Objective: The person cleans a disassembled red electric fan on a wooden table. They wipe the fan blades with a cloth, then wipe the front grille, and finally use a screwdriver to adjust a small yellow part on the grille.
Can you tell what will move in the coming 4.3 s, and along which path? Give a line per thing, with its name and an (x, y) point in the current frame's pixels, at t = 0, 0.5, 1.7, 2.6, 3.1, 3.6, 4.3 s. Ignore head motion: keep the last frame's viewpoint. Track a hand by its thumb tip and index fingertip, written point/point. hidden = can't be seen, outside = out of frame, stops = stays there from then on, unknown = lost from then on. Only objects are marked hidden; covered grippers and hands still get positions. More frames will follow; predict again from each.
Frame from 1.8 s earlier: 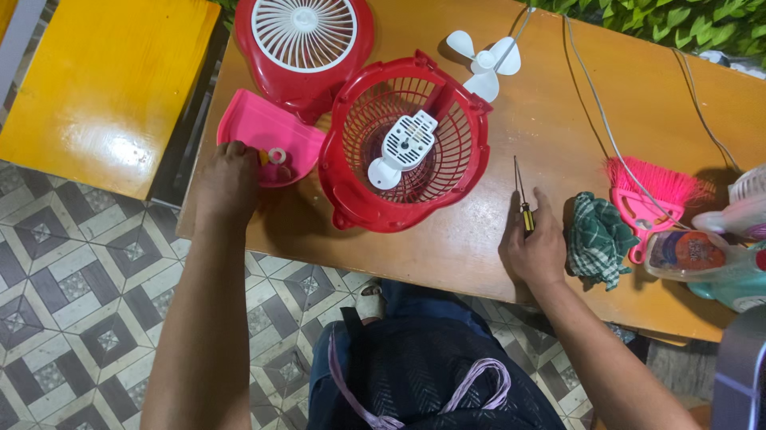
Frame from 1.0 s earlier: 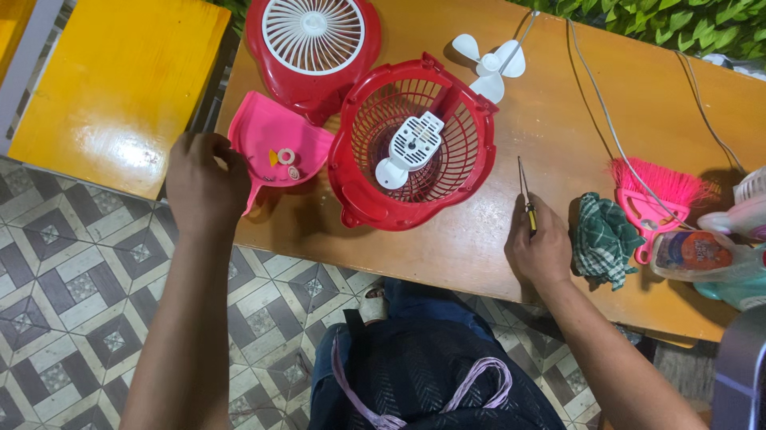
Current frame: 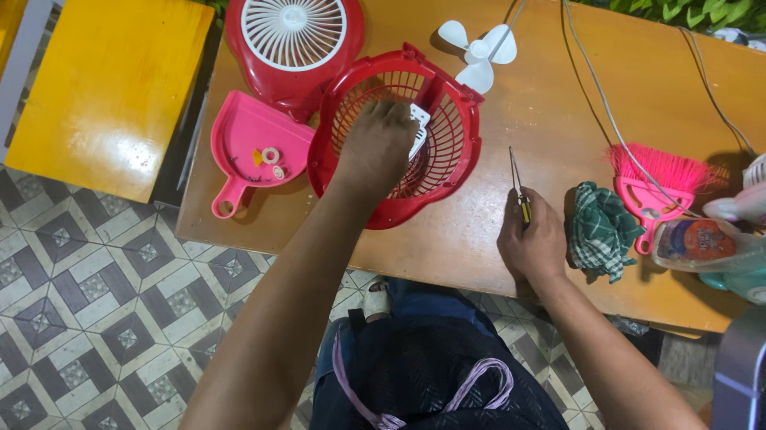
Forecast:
yellow-handled screwdriver: (519, 191) (520, 192) (560, 145) (460, 137) (460, 137) (451, 133) (430, 129)
left hand: (400, 137)/(404, 136) (406, 143)/(407, 145) (355, 179)/(343, 188) (343, 184)/(334, 187) stops
right hand: (512, 203)/(522, 191) (511, 204)/(523, 191) (566, 140)/(559, 141) (459, 135)/(463, 132) (459, 135)/(464, 132) (448, 140)/(453, 128) (429, 135)/(438, 116)

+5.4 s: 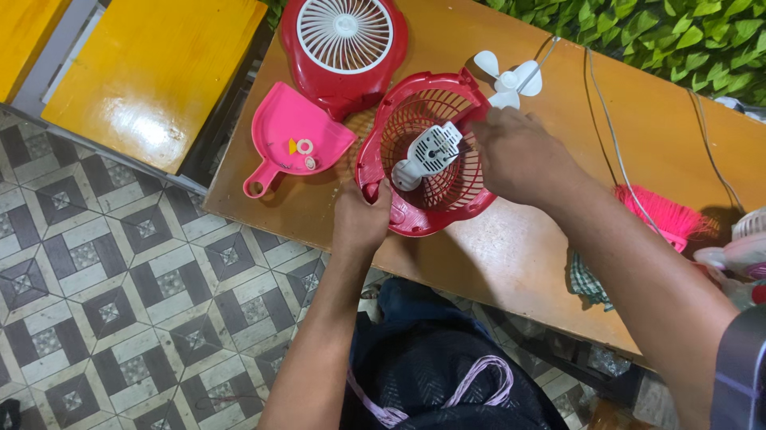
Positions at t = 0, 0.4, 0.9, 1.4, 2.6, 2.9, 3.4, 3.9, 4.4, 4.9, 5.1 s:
yellow-handled screwdriver: (467, 145) (468, 144) (460, 145) (463, 144) (474, 149) (488, 145) (464, 134) (460, 145) (448, 128) (438, 129) (436, 131)
right hand: (473, 146)/(465, 120) (474, 147)/(469, 131) (473, 147)/(484, 147) (474, 148)/(486, 151) (486, 156)/(485, 145) (489, 149)/(491, 138) (471, 142)/(471, 132) (465, 154)/(464, 141) (448, 132)/(460, 116) (445, 123)/(464, 133) (446, 129)/(452, 125)

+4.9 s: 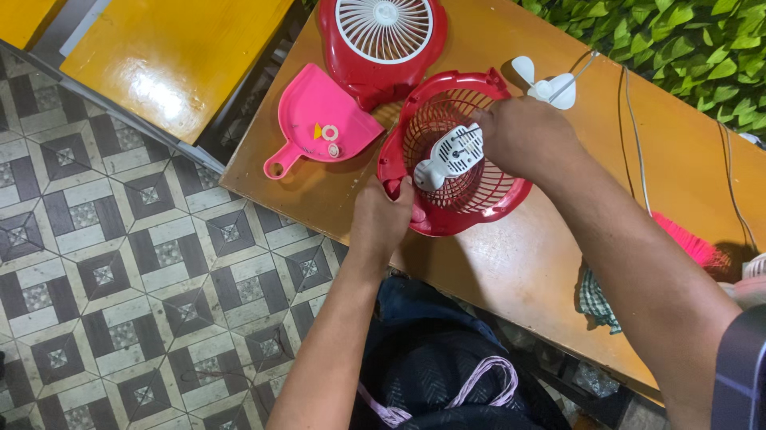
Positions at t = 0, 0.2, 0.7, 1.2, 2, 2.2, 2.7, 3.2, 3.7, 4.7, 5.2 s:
yellow-handled screwdriver: (474, 128) (473, 130) (471, 123) (469, 122) (470, 122) (477, 124) (480, 122) (477, 123) (481, 125) (563, 158) (602, 175)
left hand: (410, 181)/(400, 191) (410, 179)/(396, 190) (406, 178)/(395, 189) (408, 172)/(396, 184) (406, 176)/(399, 189) (406, 174)/(388, 183) (414, 172)/(390, 182) (416, 174)/(396, 183) (414, 172)/(401, 182) (411, 169)/(392, 177) (404, 145)/(380, 143)
right hand: (483, 123)/(499, 135) (485, 129)/(489, 126) (482, 111)/(492, 111) (476, 113)/(497, 116) (473, 112)/(488, 106) (480, 112)/(487, 90) (489, 107)/(494, 97) (484, 114)/(485, 98) (491, 117)/(501, 110) (463, 96)/(491, 109) (620, 185)/(598, 200)

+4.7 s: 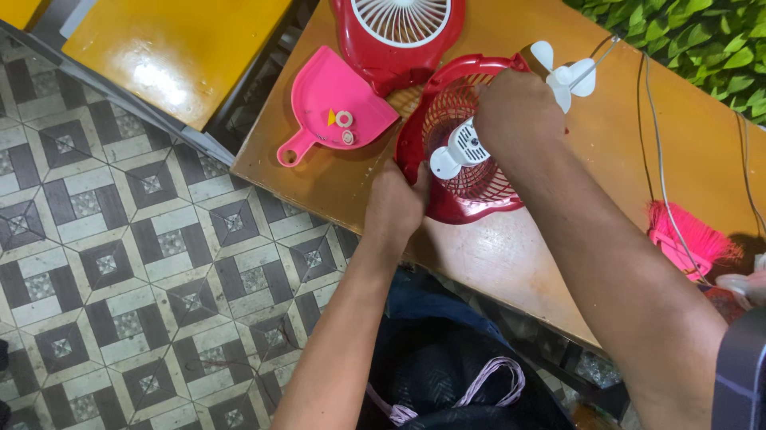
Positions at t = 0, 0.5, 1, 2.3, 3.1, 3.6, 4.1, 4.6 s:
red fan housing with white motor: (472, 139) (476, 135) (481, 125) (491, 112) (495, 117) stops
yellow-handled screwdriver: (577, 154) (618, 171) (559, 246) (564, 244) (583, 237) stops
white three-blade fan propeller: (563, 76) (563, 76) (563, 76) (563, 76) (565, 74) (590, 146) (533, 153) (544, 139)
left hand: (422, 164)/(402, 172) (416, 139)/(390, 136) (478, 158)/(457, 98) (506, 122)/(488, 77) (564, 116)/(535, 98) (563, 209)/(557, 182) (510, 189)/(494, 185) (517, 165)/(512, 159)
right hand: (477, 89)/(506, 103) (637, 182)/(613, 197) (562, 256)/(569, 259) (552, 255)/(571, 256) (575, 251)/(588, 249) (576, 246)/(587, 246) (571, 248)/(583, 248) (576, 248)/(589, 250)

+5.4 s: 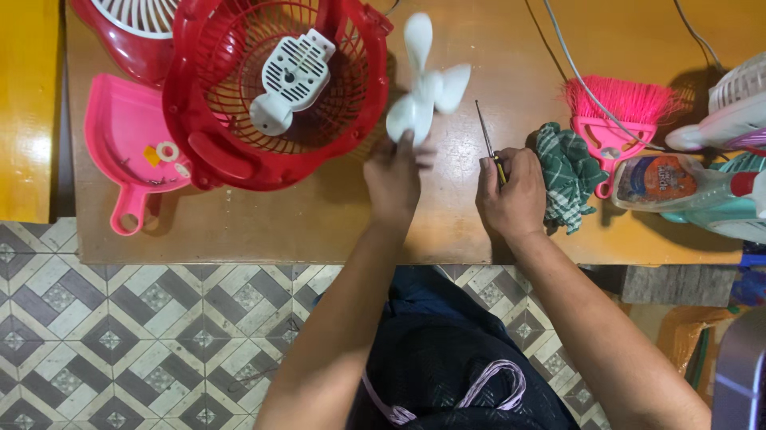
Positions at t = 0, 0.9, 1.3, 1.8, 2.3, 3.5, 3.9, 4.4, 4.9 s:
yellow-handled screwdriver: (491, 146) (470, 155) stops
white three-blade fan propeller: (426, 86) (404, 168) (411, 172) (413, 168) (416, 165) (408, 153) (405, 153) stops
green checkered cloth: (567, 174) (592, 167) (445, 182) (440, 178) (450, 146) (438, 176) (427, 170) (429, 176) (433, 167)
left hand: (408, 132)/(415, 129) (394, 198)/(387, 145) (404, 202)/(401, 159) (406, 197)/(398, 156) (404, 197)/(399, 155) (405, 198)/(394, 163) (405, 200)/(391, 162) stops
right hand: (486, 162)/(499, 159) (578, 192)/(604, 167) (434, 214)/(444, 175) (439, 196)/(448, 163) (449, 161)/(457, 130) (436, 192)/(443, 159) (432, 187)/(438, 155) (432, 193)/(434, 162) (438, 186)/(440, 153)

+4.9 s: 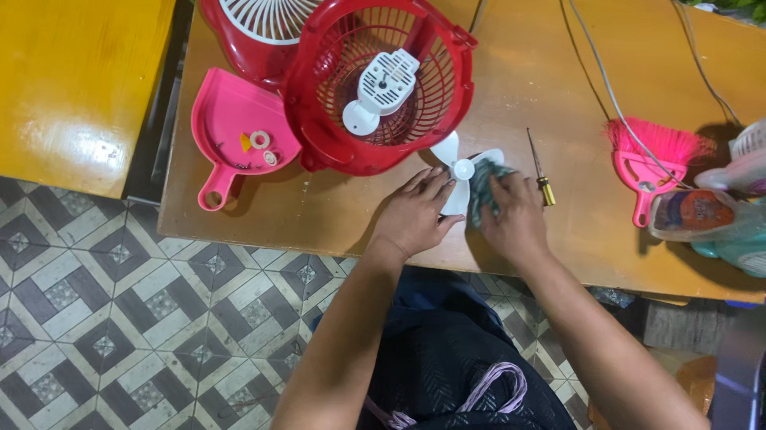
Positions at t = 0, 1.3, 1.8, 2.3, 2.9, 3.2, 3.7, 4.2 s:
red fan housing with white motor: (378, 84) (378, 84) (388, 76) (526, 46) (555, 49) stops
white three-blade fan propeller: (463, 168) (462, 189) (447, 193) (443, 191) (453, 197) (458, 196) stops
green checkered cloth: (486, 189) (503, 233) (491, 229) (491, 229) (482, 212) (481, 205) (488, 192) (490, 189)
left hand: (460, 220)/(450, 179) (459, 227)/(458, 186) (448, 232)/(446, 189) (446, 227)/(440, 185) (451, 225)/(447, 181) (454, 224)/(449, 184) stops
right hand: (487, 207)/(492, 178) (487, 193)/(500, 177) (454, 86)/(446, 91) (572, 78)/(560, 84) (479, 233)/(479, 200) (482, 225)/(483, 195) (489, 212)/(497, 185) (488, 215)/(495, 188)

